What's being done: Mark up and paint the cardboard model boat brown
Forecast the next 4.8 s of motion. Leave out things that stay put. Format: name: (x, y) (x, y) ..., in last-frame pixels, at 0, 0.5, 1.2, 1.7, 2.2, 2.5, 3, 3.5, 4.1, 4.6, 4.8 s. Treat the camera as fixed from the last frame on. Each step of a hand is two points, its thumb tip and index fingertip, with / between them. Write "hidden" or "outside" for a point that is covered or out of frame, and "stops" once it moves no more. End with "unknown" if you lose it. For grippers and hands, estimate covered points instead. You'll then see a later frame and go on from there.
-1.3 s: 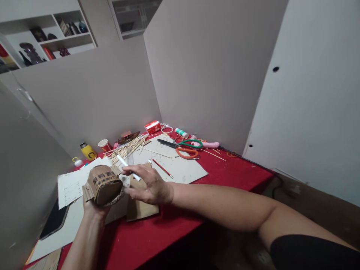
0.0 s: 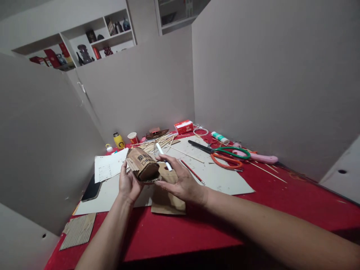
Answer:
white paint marker: (163, 156) (163, 156) (167, 166) (169, 167) (172, 169) (169, 171) (174, 163) (174, 168) (179, 167) stops
left hand: (129, 161)/(141, 155) (127, 159)/(136, 152) (126, 160)/(140, 154) (129, 160)/(142, 156) (133, 160)/(141, 157) (133, 159)/(139, 154) (136, 160)/(141, 156) (137, 161)/(142, 157) (136, 161)/(140, 157) (134, 160)/(139, 155) (132, 159)/(139, 155)
right hand: (156, 183)/(158, 157) (158, 188)/(158, 157) (167, 175)/(160, 164) (168, 174)/(163, 163) (172, 177)/(168, 166) (172, 180)/(166, 169) (175, 168)/(171, 160) (175, 169)/(168, 167) (179, 167)/(172, 168) (179, 166)/(171, 168) (182, 163)/(174, 166)

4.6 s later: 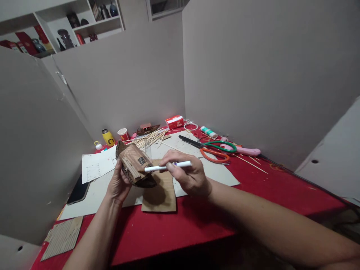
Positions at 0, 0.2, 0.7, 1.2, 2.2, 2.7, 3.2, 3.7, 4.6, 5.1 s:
cardboard model boat: (136, 165) (134, 163) (136, 168) (142, 174) (142, 176) (138, 170) stops
white paint marker: (167, 167) (169, 164) (167, 159) (164, 158) (165, 153) (162, 152) (161, 157) (162, 159) (165, 153) (162, 164)
left hand: (122, 159)/(127, 153) (120, 157)/(128, 153) (124, 158)/(135, 155) (130, 161)/(142, 161) (129, 161)/(140, 160) (128, 159)/(136, 158) (128, 158)/(139, 157) (129, 159)/(141, 158) (128, 158)/(136, 159) (127, 159)/(137, 159)
right hand: (167, 164)/(159, 167) (171, 161)/(162, 165) (169, 153)/(163, 159) (164, 152)/(159, 159) (165, 147)/(160, 154) (163, 148)/(159, 153) (161, 151)/(157, 158) (161, 152)/(157, 158) (165, 153)/(160, 156) (162, 159)/(159, 163)

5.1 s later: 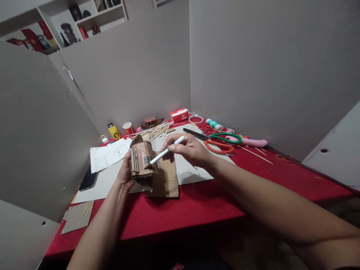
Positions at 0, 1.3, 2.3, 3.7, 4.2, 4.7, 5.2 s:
cardboard model boat: (143, 161) (146, 163) (142, 160) (144, 158) (144, 159) (144, 158) (129, 160)
white paint marker: (166, 151) (168, 139) (169, 146) (162, 153) (161, 156) (162, 155) (174, 133)
left hand: (133, 149)/(142, 149) (135, 149)/(145, 148) (133, 148)/(140, 148) (132, 148)/(138, 148) (131, 149)/(138, 148) (132, 149)/(138, 147) (122, 157)/(128, 153)
right hand: (166, 147)/(163, 151) (168, 135)/(162, 140) (168, 139)/(163, 147) (163, 159)/(154, 152) (163, 161)/(154, 152) (163, 159)/(155, 152) (174, 131)/(170, 130)

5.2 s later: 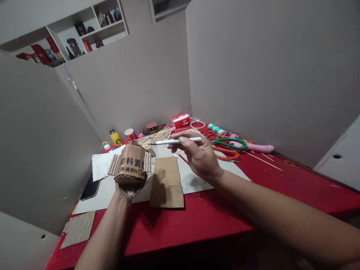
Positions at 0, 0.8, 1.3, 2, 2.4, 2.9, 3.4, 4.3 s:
white paint marker: (177, 141) (165, 153) (164, 155) (162, 159) (164, 151) (164, 154) (162, 159) (164, 156)
left hand: (124, 164)/(131, 161) (132, 164)/(140, 161) (134, 165)/(142, 162) (134, 164)/(143, 163) (132, 165)/(142, 162) (131, 162)/(142, 160) (131, 163)/(141, 161) (131, 165)/(141, 164)
right hand: (177, 139)/(173, 138) (168, 154)/(164, 151) (166, 152)/(162, 153) (165, 157)/(160, 156) (166, 152)/(161, 152) (165, 152)/(160, 153) (164, 155)/(160, 157) (166, 151)/(163, 154)

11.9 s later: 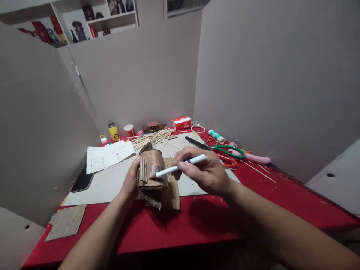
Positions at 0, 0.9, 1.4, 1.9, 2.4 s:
cardboard model boat: (151, 173) (146, 169) stops
left hand: (140, 156)/(148, 159) (135, 155)/(142, 157) stops
right hand: (176, 162)/(176, 169) (170, 164)/(172, 161) (169, 162)/(169, 163) stops

